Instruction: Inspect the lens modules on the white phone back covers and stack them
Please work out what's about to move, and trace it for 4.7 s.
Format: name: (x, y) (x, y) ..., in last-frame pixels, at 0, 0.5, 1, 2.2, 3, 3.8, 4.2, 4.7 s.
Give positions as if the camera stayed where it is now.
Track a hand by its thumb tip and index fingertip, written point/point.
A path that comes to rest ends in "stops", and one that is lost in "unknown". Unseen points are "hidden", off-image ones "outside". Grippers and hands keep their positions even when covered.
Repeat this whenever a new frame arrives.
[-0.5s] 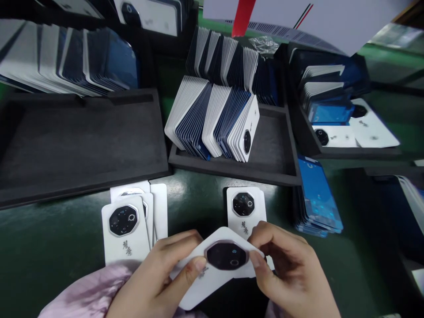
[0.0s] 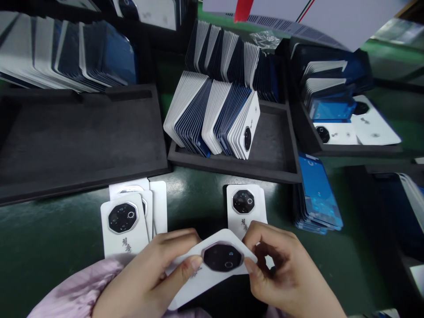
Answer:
white phone back cover: (207, 267) (203, 277) (205, 274) (204, 270) (204, 269) (204, 271) (204, 271) (202, 276)
left hand: (206, 257)/(202, 279) (207, 263)/(195, 288) (206, 257)/(204, 275) (211, 261)/(204, 284) (207, 256)/(199, 280) (209, 254)/(200, 280) (209, 258)/(202, 282) (197, 262)/(204, 279)
right hand: (245, 261)/(252, 269) (244, 266)/(255, 276) (245, 274)/(254, 273) (245, 259)/(250, 273) (242, 253)/(249, 271) (242, 255)/(252, 270) (243, 265)/(255, 275) (244, 261)/(256, 275)

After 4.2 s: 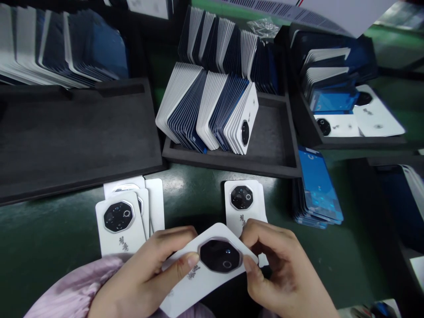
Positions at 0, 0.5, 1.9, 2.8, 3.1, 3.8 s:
white phone back cover: (200, 269) (199, 274) (202, 274) (205, 263) stops
left hand: (205, 256)/(198, 280) (194, 260)/(201, 276) (209, 254)/(213, 243) (204, 243)/(213, 241) (200, 241)/(211, 239) (195, 259)/(212, 234)
right hand: (240, 262)/(252, 272) (242, 258)/(253, 272) (238, 247)/(255, 273) (230, 256)/(229, 265) (219, 263)/(213, 262) (233, 245)/(216, 232)

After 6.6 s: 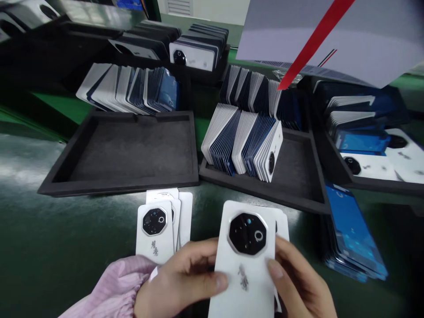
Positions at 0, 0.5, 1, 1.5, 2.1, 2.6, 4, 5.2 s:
white phone back cover: (244, 269) (235, 263) (240, 271) (245, 276) (244, 276) (243, 277) (269, 261) (261, 254)
white phone back cover: (154, 244) (154, 244) (154, 244) (154, 244) (154, 244) (154, 244) (154, 254) (177, 259)
clear protective lens film: hidden hidden (264, 255) (254, 240) (253, 240) (253, 241) hidden hidden
left hand: (240, 279)/(253, 260) (234, 265)/(239, 265) (240, 267)/(252, 262) (243, 274)/(258, 258) (245, 277)/(262, 264) (244, 277)/(262, 265) (155, 218)/(131, 241) (166, 238)/(165, 254)

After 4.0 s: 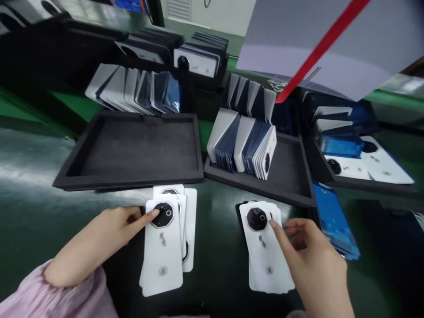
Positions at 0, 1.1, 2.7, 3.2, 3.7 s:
white phone back cover: (162, 245) (187, 246) (201, 248) (202, 250) (203, 253)
left hand: (163, 212)/(141, 233) (179, 225)/(179, 239) (190, 239)/(184, 265) (192, 240)/(191, 262) (192, 239)/(184, 266)
right hand: (261, 221)/(274, 229) (195, 232)/(200, 255) unknown

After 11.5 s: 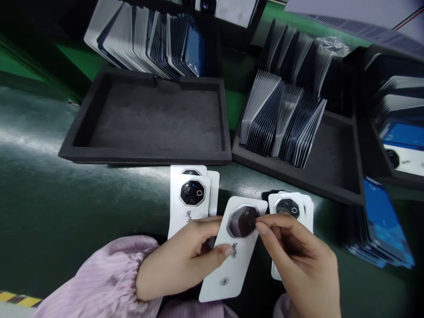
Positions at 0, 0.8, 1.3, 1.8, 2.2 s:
white phone back cover: (233, 249) (233, 257) (269, 255) (308, 253) (312, 252)
white phone back cover: (189, 214) (189, 214) (189, 214) (189, 214) (198, 227)
clear protective lens film: (243, 221) (241, 221) (270, 219) hidden hidden
left hand: (236, 246)/(248, 253) (231, 230)/(232, 258) (232, 231)/(251, 239) (188, 204)/(173, 224) (220, 220)/(202, 244)
right hand: (257, 224)/(257, 228) (250, 229)/(250, 244) (281, 229)/(288, 247) (303, 218)/(309, 219) (212, 236)/(220, 246)

